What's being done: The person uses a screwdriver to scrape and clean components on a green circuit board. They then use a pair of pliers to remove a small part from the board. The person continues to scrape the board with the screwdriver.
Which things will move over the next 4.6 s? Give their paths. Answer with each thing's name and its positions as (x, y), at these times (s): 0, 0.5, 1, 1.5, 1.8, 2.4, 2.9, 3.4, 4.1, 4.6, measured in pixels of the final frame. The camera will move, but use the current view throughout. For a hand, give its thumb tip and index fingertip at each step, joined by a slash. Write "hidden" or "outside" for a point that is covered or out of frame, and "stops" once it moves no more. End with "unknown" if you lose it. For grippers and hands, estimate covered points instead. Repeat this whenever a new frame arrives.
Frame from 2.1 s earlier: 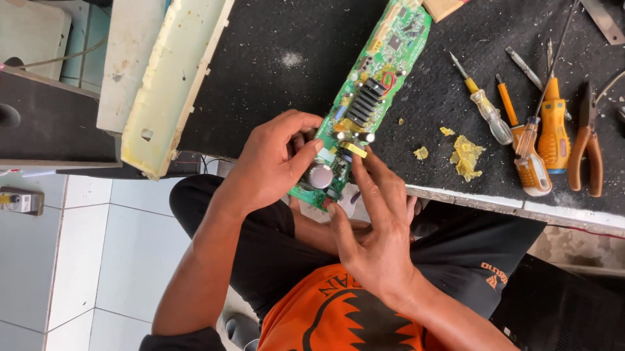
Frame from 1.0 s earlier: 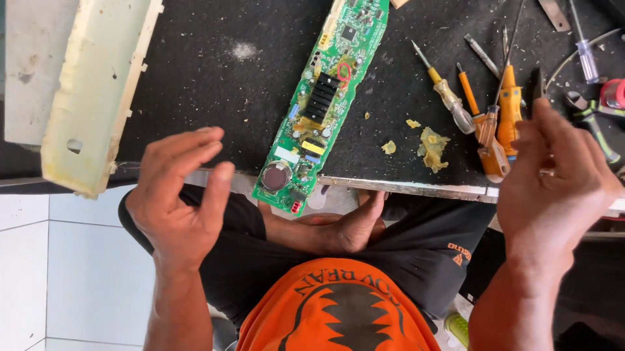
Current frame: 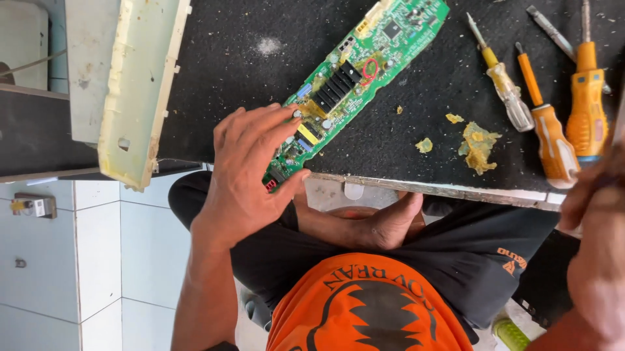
long thin screwdriver with clear handle: (479, 158) (403, 213) (388, 205) (383, 205) (380, 205) (381, 205) (387, 201) (377, 200) (378, 198) (386, 195)
left hand: (308, 165)/(297, 124) (315, 156)/(292, 121) (310, 151)/(292, 122) stops

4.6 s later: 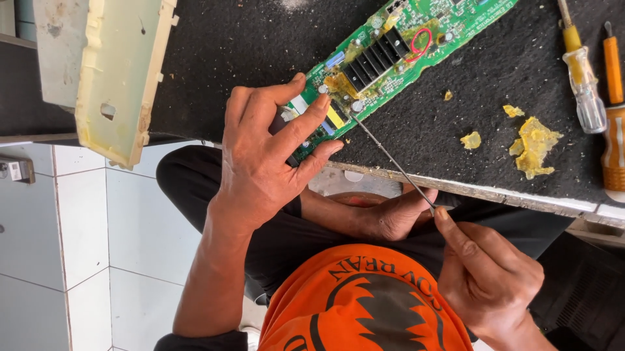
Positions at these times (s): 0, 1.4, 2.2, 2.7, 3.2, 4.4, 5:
long thin screwdriver with clear handle: (425, 197) (426, 192) (432, 193) (424, 200) (419, 197) (429, 212) (450, 197)
right hand: (467, 233)/(438, 215) (472, 226)/(439, 206) (470, 228)/(444, 204) (482, 242)/(436, 212) (460, 229)/(430, 210) (458, 233)/(449, 230) (501, 231)/(475, 206)

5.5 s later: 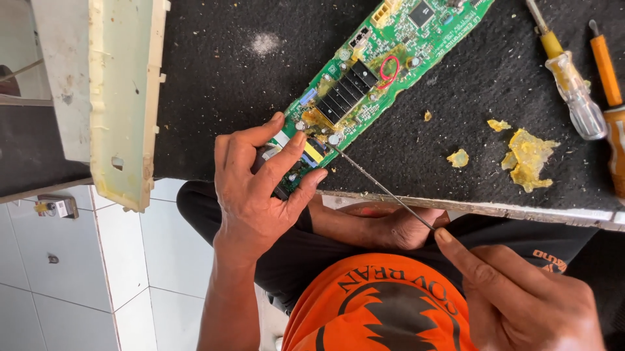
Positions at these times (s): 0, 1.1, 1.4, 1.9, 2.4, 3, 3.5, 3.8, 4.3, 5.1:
long thin screwdriver with clear handle: (425, 222) (423, 233) (423, 233) (423, 227) (418, 227) (413, 240) (396, 239) (386, 240) (386, 234) (422, 250)
right hand: (489, 254)/(443, 234) (475, 256)/(440, 246) (475, 268)/(441, 246) (470, 254)/(442, 244) (444, 258)/(436, 243) (454, 287)/(432, 272) (434, 283)/(409, 257) (421, 283)/(397, 259) (408, 273)/(397, 253) (470, 303)/(442, 270)

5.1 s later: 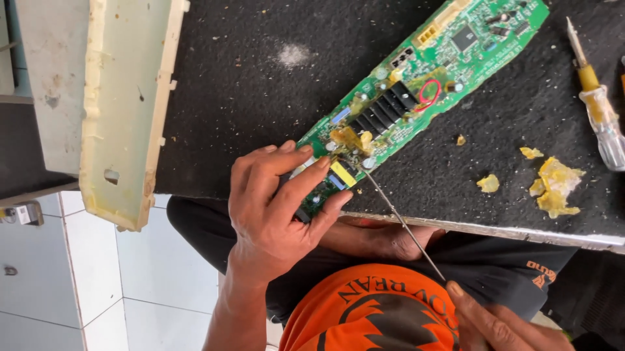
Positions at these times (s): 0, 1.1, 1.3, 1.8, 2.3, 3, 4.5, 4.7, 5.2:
long thin screwdriver with clear handle: (436, 269) (448, 259) (442, 261) (440, 254) (433, 249) (414, 222) (424, 249) (410, 237) (498, 237)
left hand: (348, 190)/(326, 164) (352, 188)/(335, 171) (351, 188)/(336, 171) (350, 189)/(335, 170) (350, 188)/(335, 169) (350, 188)/(336, 169) (348, 187)/(335, 170) (348, 187)/(335, 169) (351, 205)/(324, 164)
right hand: (486, 323)/(458, 291) (502, 334)/(469, 271) (499, 339)/(463, 277) (503, 303)/(468, 269) (483, 297)/(460, 262) (462, 282)/(432, 239) (472, 299)/(446, 265) (458, 288)/(428, 253) (517, 280)/(510, 263)

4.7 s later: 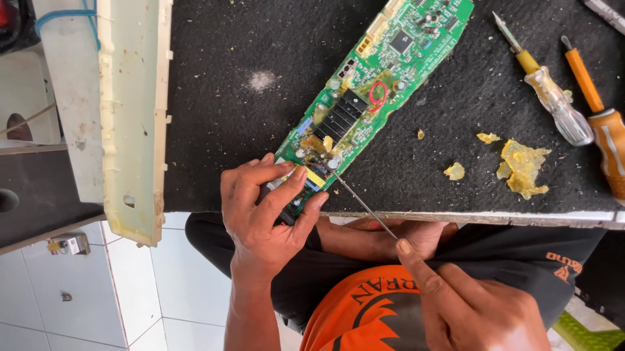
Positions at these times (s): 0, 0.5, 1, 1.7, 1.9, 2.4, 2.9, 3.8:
green circuit board: (352, 107) (343, 112) (349, 117) (355, 115) (358, 114) (358, 110) (381, 116) (362, 106)
long thin screwdriver with clear handle: (391, 232) (479, 224) (479, 231) (555, 207) (590, 131) (618, 65) outside hidden
left hand: (322, 189)/(305, 174) (323, 205)/(291, 170) (332, 182)/(302, 150) (334, 185)/(313, 145) (339, 186)/(309, 144) (333, 190)/(302, 142) (297, 172)/(341, 153) (317, 179)/(302, 152)
right hand: (441, 277)/(408, 246) (503, 266)/(490, 249) (502, 268)/(496, 255) (575, 246)/(596, 208) (617, 189)/outside outside outside unknown

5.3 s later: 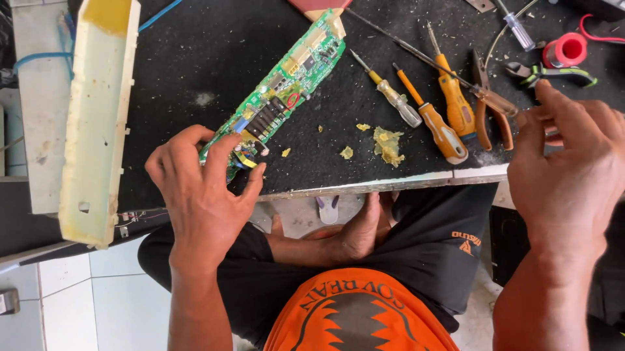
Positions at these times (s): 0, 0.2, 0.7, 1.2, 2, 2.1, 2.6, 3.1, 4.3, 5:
green circuit board: (275, 104) (271, 100) (266, 105) (265, 110) (268, 114) (267, 114) (267, 115) (273, 115) (273, 116) (277, 112)
brown-handled needle-nose pliers: (485, 101) (485, 101) (477, 180) (467, 269) (156, 257) (134, 264) (111, 262) (87, 280) (250, 210) (284, 201)
left hand: (256, 159)/(235, 139) (256, 158)/(240, 137) (257, 165)/(230, 146) (263, 171)/(217, 133) (265, 169)/(225, 129) (264, 167)/(228, 129) (267, 168)/(228, 131) (265, 176)/(231, 135) (266, 170)/(226, 133) (268, 168)/(230, 133)
right hand: (535, 119)/(541, 86) (486, 131)/(511, 117) unknown

